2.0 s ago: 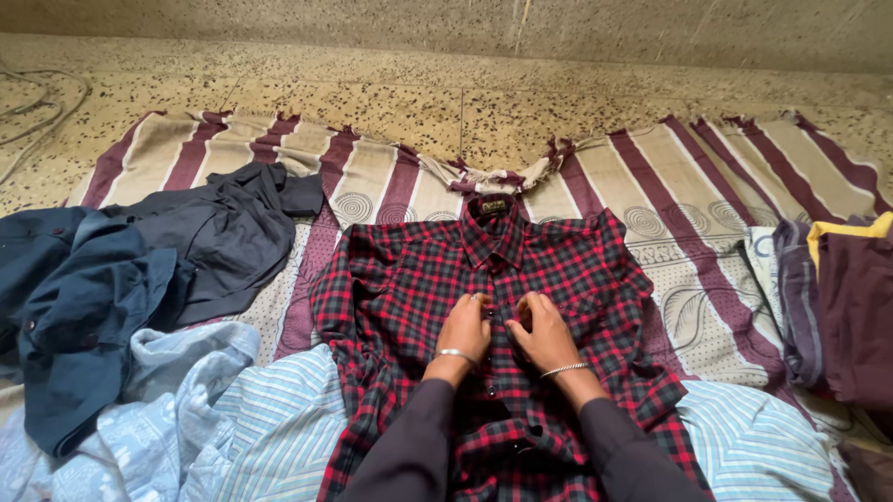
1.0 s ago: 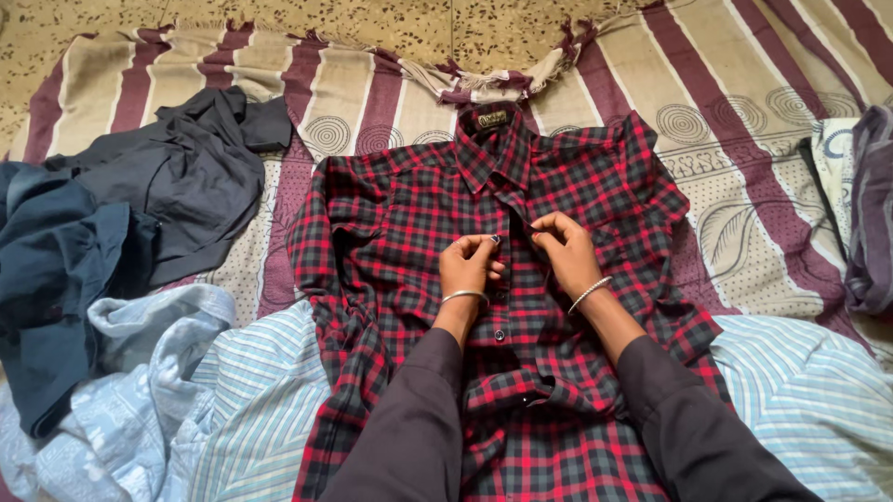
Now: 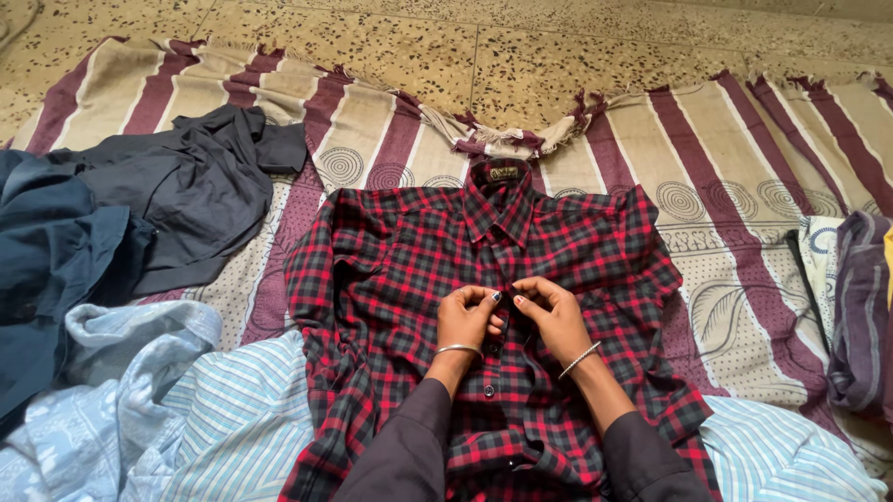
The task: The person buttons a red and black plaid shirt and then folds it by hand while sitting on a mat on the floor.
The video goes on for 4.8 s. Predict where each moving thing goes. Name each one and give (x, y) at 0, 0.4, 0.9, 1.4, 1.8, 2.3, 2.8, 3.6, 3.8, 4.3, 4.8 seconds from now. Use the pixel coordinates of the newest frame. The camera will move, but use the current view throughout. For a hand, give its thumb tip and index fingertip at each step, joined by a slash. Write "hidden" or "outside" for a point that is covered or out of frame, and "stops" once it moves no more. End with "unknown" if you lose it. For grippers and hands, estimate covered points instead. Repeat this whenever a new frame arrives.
red and black plaid shirt: (491, 356) (493, 353) (493, 355) (493, 354) (494, 355) (493, 353) (492, 352) (488, 303) (490, 307) (497, 299) (497, 331)
left hand: (495, 293)/(497, 295) (492, 294)/(497, 294) (493, 291)/(494, 289) (494, 293)/(497, 292) (502, 289)/(496, 289) (495, 292)/(494, 290) (495, 294)/(481, 291) (373, 219)/(363, 210) (370, 219)/(367, 217) (479, 243)/(459, 182) (494, 418)/(484, 343)
right hand: (517, 299)/(514, 289) (511, 305)/(507, 288) (512, 293)/(501, 288) (505, 304)/(505, 293) (511, 304)/(507, 293) (506, 297)/(511, 297) (511, 293)/(515, 297) (595, 237)/(615, 212) (606, 233)/(607, 227) (576, 249)/(596, 197) (522, 398)/(541, 340)

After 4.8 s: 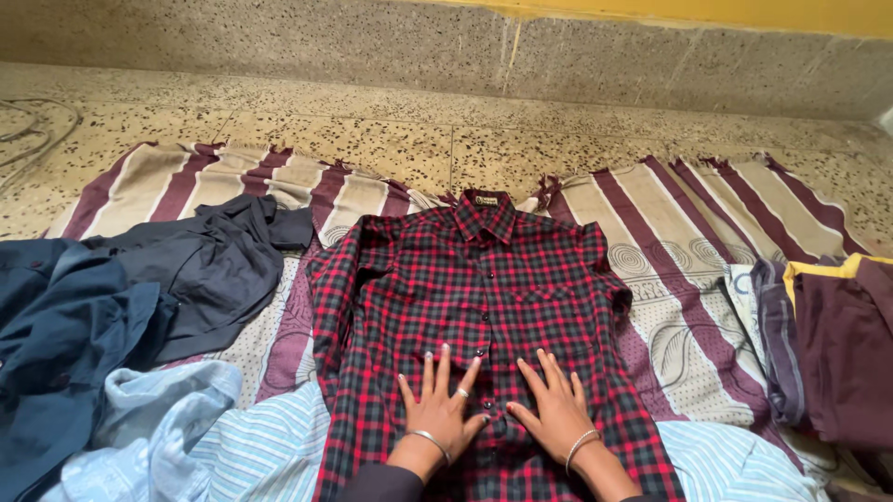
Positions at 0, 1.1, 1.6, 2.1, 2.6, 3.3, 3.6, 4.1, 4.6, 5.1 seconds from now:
left hand: (488, 420)/(474, 358) (475, 389)/(475, 380) (473, 365)/(459, 347) (482, 311)/(482, 308) (488, 312)/(487, 312) (484, 316)/(483, 313) (479, 313)/(481, 310) (485, 313)/(481, 312) (484, 316)/(482, 312) (485, 309)/(467, 307)
right hand: (509, 405)/(520, 354) (502, 362)/(506, 359) (507, 311)/(508, 307) (515, 316)/(509, 310) (511, 317)/(506, 310) (499, 319)/(490, 311) stops

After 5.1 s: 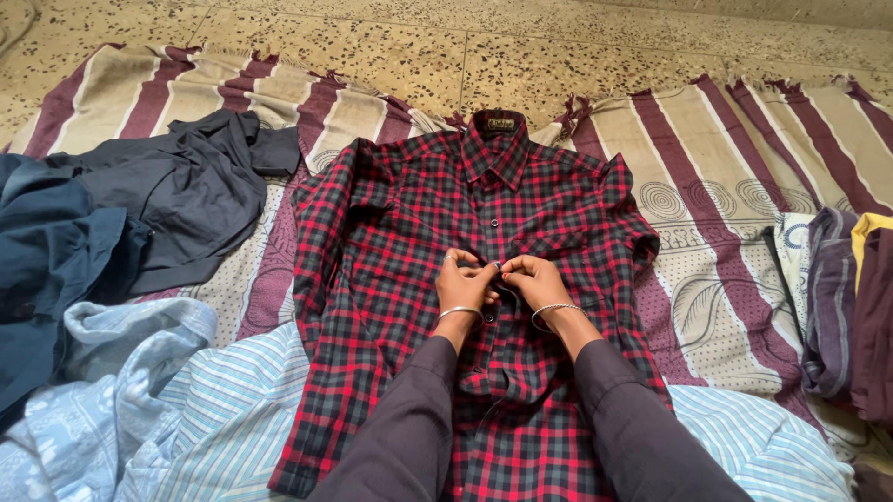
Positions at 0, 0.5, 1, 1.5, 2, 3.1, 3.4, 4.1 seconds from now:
red and black plaid shirt: (487, 296) (486, 298) (483, 300) (488, 313) (489, 327) (492, 309) (494, 311) (494, 316)
left hand: (494, 265)/(473, 261) (488, 270)/(463, 271) (487, 275)/(477, 285) (494, 387)/(480, 351) (472, 395)/(472, 375) (487, 351)/(489, 314) (488, 337)/(496, 317) (493, 332)/(496, 322)
right hand: (507, 274)/(501, 271) (502, 271)/(501, 272) (503, 271)/(502, 275) (507, 349)/(521, 300) (524, 406)/(526, 373) (500, 355)/(524, 331) (517, 345)/(523, 330) (526, 338)/(527, 339)

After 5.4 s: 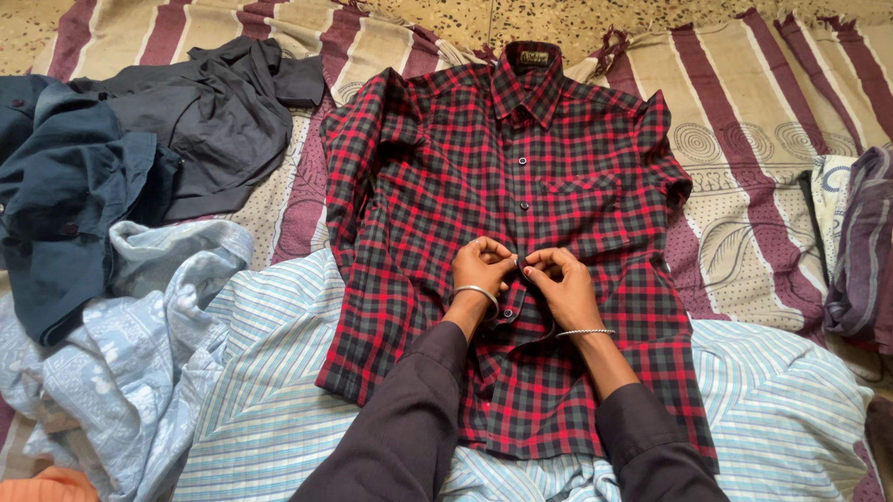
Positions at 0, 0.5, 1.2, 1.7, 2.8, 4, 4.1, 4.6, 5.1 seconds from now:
left hand: (517, 256)/(506, 255) (520, 256)/(508, 254) (516, 260)/(498, 259) (515, 255)/(494, 255) (503, 290)/(504, 274) (515, 309)/(510, 306) (524, 310)/(519, 308) (525, 306)/(522, 300) (519, 300)/(508, 295)
right hand: (529, 268)/(528, 261) (528, 268)/(527, 261) (530, 267)/(534, 261) (527, 269)/(529, 265) (539, 272)/(538, 276) (544, 321)/(550, 320) (547, 316)/(547, 311) (544, 307)/(541, 303) (545, 302)/(533, 298)

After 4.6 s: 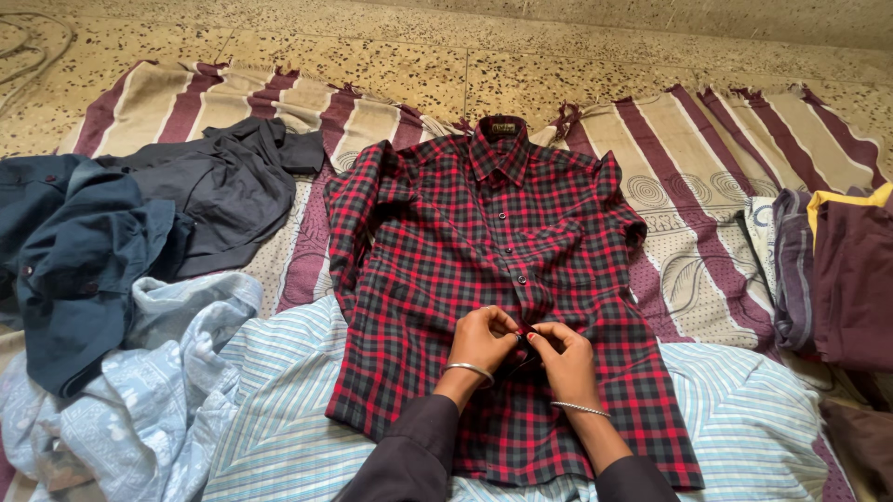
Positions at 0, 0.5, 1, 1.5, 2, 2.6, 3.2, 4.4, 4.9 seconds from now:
red and black plaid shirt: (502, 289) (501, 288) (498, 287) (501, 288) (500, 285) (501, 283) (500, 282) (504, 295) (506, 264)
left hand: (514, 334)/(511, 329) (508, 329)/(498, 326) (506, 332)/(490, 328) (506, 323)/(493, 322) (508, 329)/(487, 324) (506, 321)/(485, 321) (503, 319)/(478, 316) (388, 277)/(356, 248) (398, 241)/(370, 206)
right hand: (531, 334)/(528, 331) (532, 329)/(521, 327) (526, 336)/(519, 331) (522, 340)/(518, 332) (519, 338)/(517, 330) (515, 336)/(517, 332) (516, 333)/(515, 329) (608, 291)/(630, 283) (633, 241)/(643, 221)

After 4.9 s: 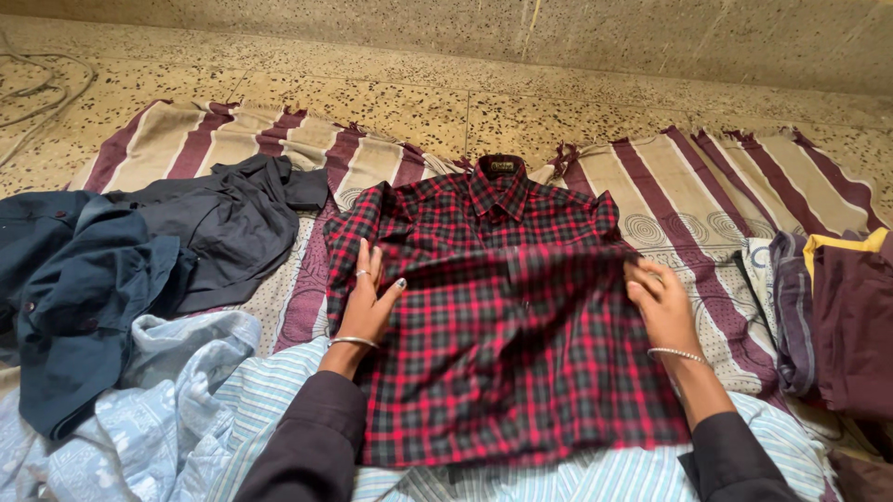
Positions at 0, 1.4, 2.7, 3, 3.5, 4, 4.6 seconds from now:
left hand: (397, 282)/(371, 246) (501, 431)/(520, 396) (504, 394)/(503, 376) (502, 382)/(498, 379) (497, 371)/(488, 363) (501, 366)/(485, 356) (503, 360)/(487, 352)
right hand: (632, 285)/(641, 265) (525, 385)/(539, 398) (531, 376)/(516, 378) (529, 376)/(514, 374) (528, 377)/(513, 375) (512, 371)/(509, 372) (513, 370)/(512, 366)

